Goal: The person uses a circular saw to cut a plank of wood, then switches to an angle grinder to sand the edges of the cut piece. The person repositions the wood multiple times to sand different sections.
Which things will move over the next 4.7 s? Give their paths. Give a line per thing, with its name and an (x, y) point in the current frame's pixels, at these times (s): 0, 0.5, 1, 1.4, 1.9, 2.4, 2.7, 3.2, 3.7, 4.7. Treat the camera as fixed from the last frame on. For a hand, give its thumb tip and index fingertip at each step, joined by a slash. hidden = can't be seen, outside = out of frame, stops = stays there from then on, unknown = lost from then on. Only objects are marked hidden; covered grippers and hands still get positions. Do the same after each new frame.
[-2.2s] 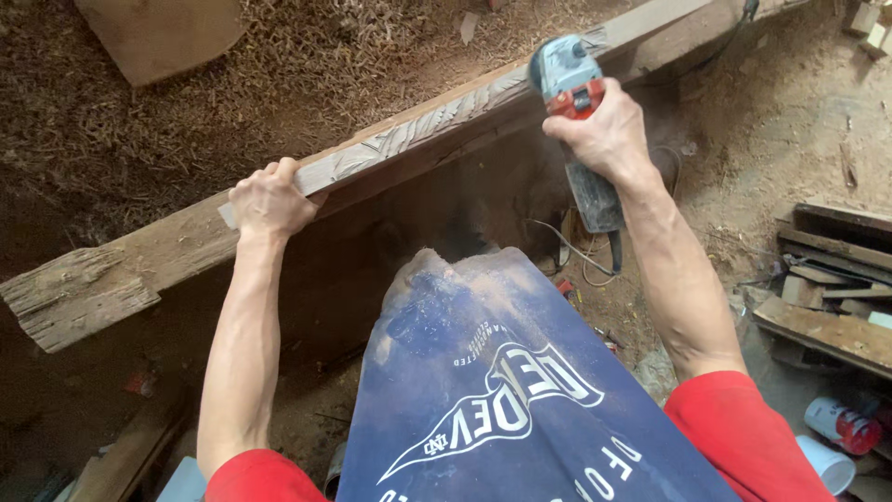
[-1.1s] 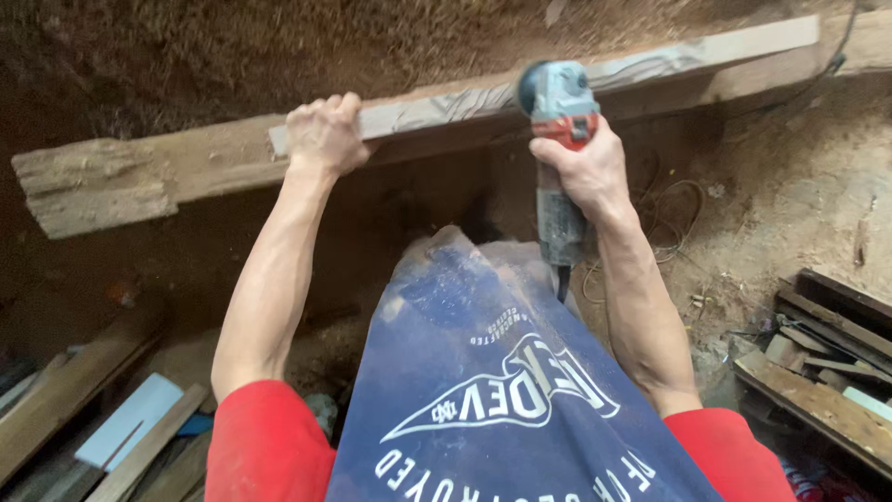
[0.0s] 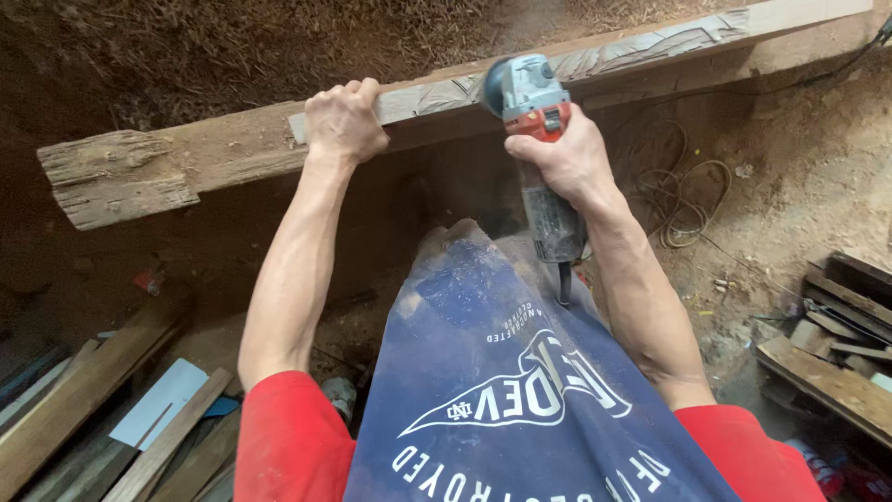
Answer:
gray and orange angle grinder: (541, 151) (613, 152) (522, 155) (593, 143) (600, 127) (597, 124) (576, 134) (583, 137) (554, 133) (567, 136)
pale wooden plank with a curved edge: (578, 66) (567, 76) (590, 72) (551, 82) (557, 72) (559, 72) (555, 76) (559, 76) (589, 68) (591, 61)
left hand: (360, 103)/(365, 107) (365, 102)/(370, 101) (369, 106)/(374, 106) (368, 109)/(370, 107) (364, 106)/(368, 109) (372, 114)/(367, 107) (367, 110)/(370, 111) (364, 107)/(370, 107) (367, 115)/(370, 108) (375, 119)/(365, 104)
right hand: (511, 144)/(538, 116) (585, 136)/(621, 116) (494, 139)/(513, 117) (563, 130)/(604, 109) (574, 111)/(618, 91) (568, 110)/(607, 90) (545, 121)/(581, 102) (552, 126)/(588, 104) (527, 121)/(546, 102) (542, 125)/(578, 106)

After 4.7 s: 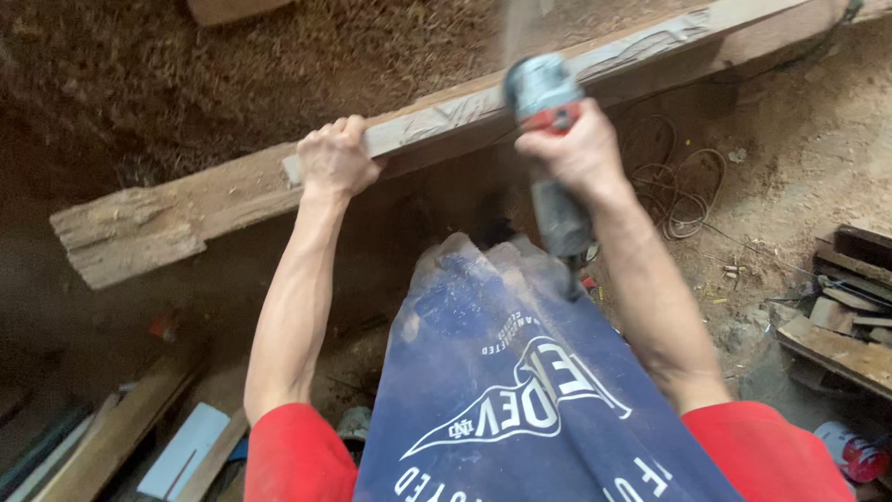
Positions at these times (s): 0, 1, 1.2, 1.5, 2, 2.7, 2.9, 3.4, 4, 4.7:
gray and orange angle grinder: (552, 148) (553, 151) (531, 157) (526, 158) (511, 159) (500, 160) (550, 143) (527, 154) (482, 160) (495, 169)
pale wooden plank with a curved edge: (569, 72) (558, 78) (558, 79) (556, 78) (548, 81) (546, 76) (551, 73) (552, 76) (544, 79) (540, 71)
left hand: (368, 150)/(357, 137) (351, 132)/(356, 132) (352, 130)/(357, 133) (352, 129)/(357, 132) (351, 136)/(357, 131) (355, 136)/(360, 130) (355, 133)/(357, 128) (348, 130)/(354, 130) (350, 137)/(355, 134) (341, 145)/(343, 137)
right hand: (526, 140)/(560, 118) (519, 140)/(550, 117) (507, 148)/(534, 124) (503, 148)/(527, 124) (481, 153)/(495, 130) (472, 154)/(490, 132) (518, 137)/(550, 112) (503, 148)/(529, 125) (456, 155)/(471, 131) (468, 169)/(489, 140)

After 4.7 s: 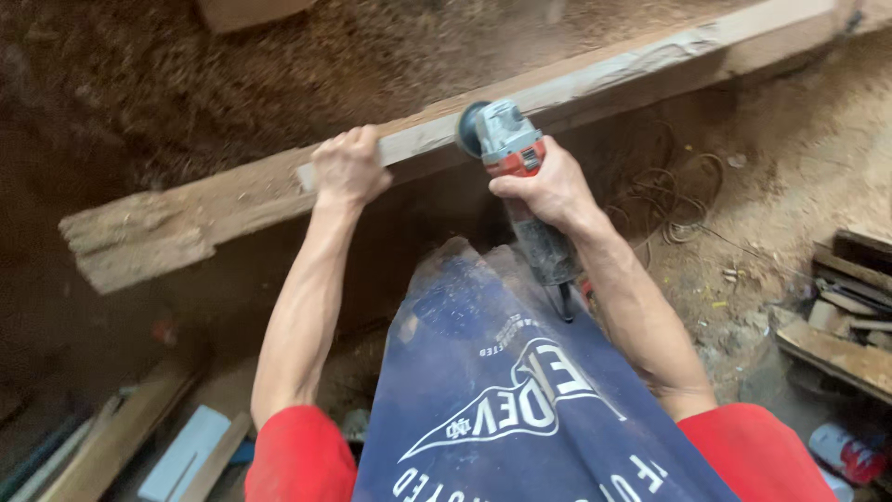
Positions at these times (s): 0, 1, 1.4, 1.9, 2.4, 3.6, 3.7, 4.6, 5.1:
gray and orange angle grinder: (523, 184) (588, 159) (653, 158) (693, 158) (670, 186) (687, 182) (698, 176) (703, 157) (581, 142)
pale wooden plank with a curved edge: (564, 88) (565, 80) (539, 51) outside outside (462, 29) (471, 23) (575, 46) (551, 62)
left hand: (366, 157)/(369, 150) (374, 159)/(363, 142) (484, 101)/(462, 63) (495, 13)/(453, 7) outside (464, 4)/outside (481, 29)/(440, 4) (425, 106)/(410, 61) (377, 126)/(358, 102)
right hand: (497, 184)/(516, 155) (578, 141)/(575, 127) (716, 138)/(652, 119) (716, 153)/(686, 138) (693, 172)/(669, 159) (707, 172)/(681, 163) (726, 167)/(689, 155) (782, 149)/(695, 122) (575, 136)/(564, 121)

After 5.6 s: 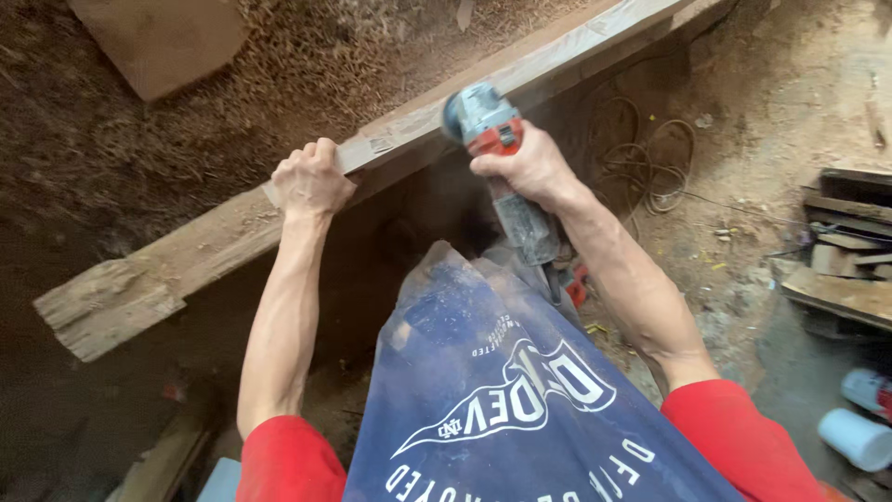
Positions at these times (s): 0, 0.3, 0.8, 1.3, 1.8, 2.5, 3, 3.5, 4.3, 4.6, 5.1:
gray and orange angle grinder: (505, 167) (573, 138) (547, 157) (479, 180) (521, 164) (525, 154) (521, 159) (502, 172) (562, 130) (505, 163) (561, 134)
pale wooden plank with a curved edge: (502, 86) (500, 94) (506, 107) (514, 95) (492, 100) (511, 89) (526, 87) (534, 96) (497, 93) (523, 84) (494, 100)
left hand: (330, 163)/(327, 159) (350, 165)/(332, 163) (343, 160)/(340, 164) (334, 167)/(341, 161) (355, 167)/(335, 164) (355, 171)/(339, 163) (355, 173)/(343, 167) (346, 167)/(354, 162) (355, 177)/(337, 168) (346, 177)/(339, 176) (351, 176)/(329, 181)
right hand: (475, 164)/(488, 138) (542, 139)/(570, 110) (519, 153)/(534, 132) (455, 181)/(464, 164) (496, 163)/(507, 141) (498, 154)/(516, 125) (497, 159)/(509, 137) (483, 169)/(487, 154) (529, 131)/(553, 105) (476, 162)/(487, 142) (525, 133)/(555, 110)

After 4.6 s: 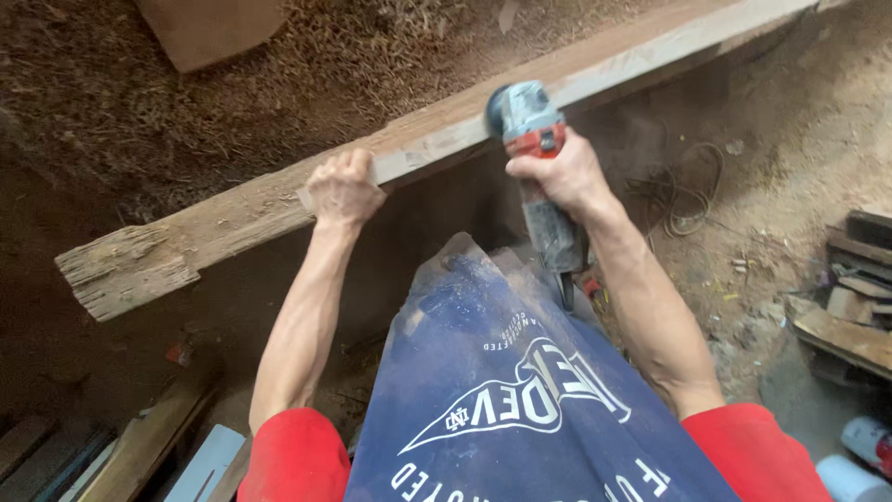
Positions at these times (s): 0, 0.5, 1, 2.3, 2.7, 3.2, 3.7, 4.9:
gray and orange angle grinder: (541, 170) (601, 147) (525, 179) (506, 190) (543, 170) (568, 156) (508, 185) (503, 186)
pale wooden plank with a curved edge: (564, 88) (533, 101) (554, 96) (543, 101) (550, 92) (532, 98) (542, 95) (560, 93)
left hand: (369, 162)/(362, 161) (375, 163)/(352, 165) (366, 152)/(368, 147) (366, 157)/(371, 152) (376, 161)/(369, 155) (384, 161)/(369, 154) (363, 161)/(368, 155) (379, 149)/(381, 144)
right hand: (512, 166)/(524, 145) (565, 142)/(597, 120) (502, 175)/(511, 157) (479, 189)/(490, 168) (515, 171)/(535, 148) (536, 153)/(559, 129) (481, 186)/(500, 155) (479, 183)/(486, 162)

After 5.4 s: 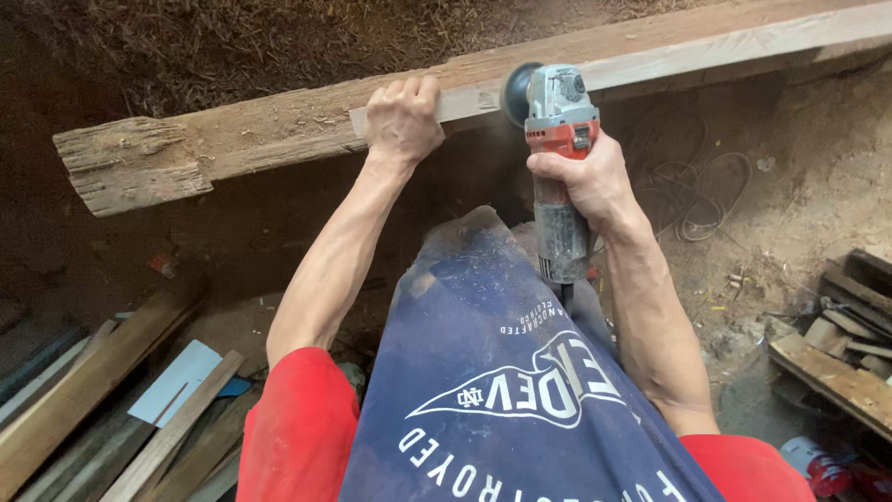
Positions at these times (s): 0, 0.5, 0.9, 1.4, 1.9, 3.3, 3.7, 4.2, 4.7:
gray and orange angle grinder: (562, 166) (608, 163) (578, 163) (590, 163) (698, 145) (747, 121) (643, 136) (629, 152) (678, 125)
left hand: (415, 102)/(423, 99) (410, 105)/(417, 99) (413, 100)/(415, 98) (409, 105)/(415, 102) (426, 105)/(411, 108) (433, 114)/(409, 102) (436, 115)/(412, 103) (431, 110)/(413, 107) (429, 109)/(416, 102)
right hand: (531, 162)/(542, 140) (580, 153)/(596, 131) (555, 153)/(567, 126) (562, 156)/(577, 131) (663, 134)/(708, 114) (709, 110)/(768, 90) (623, 124)/(661, 101) (601, 142)/(622, 121) (647, 118)/(677, 98)

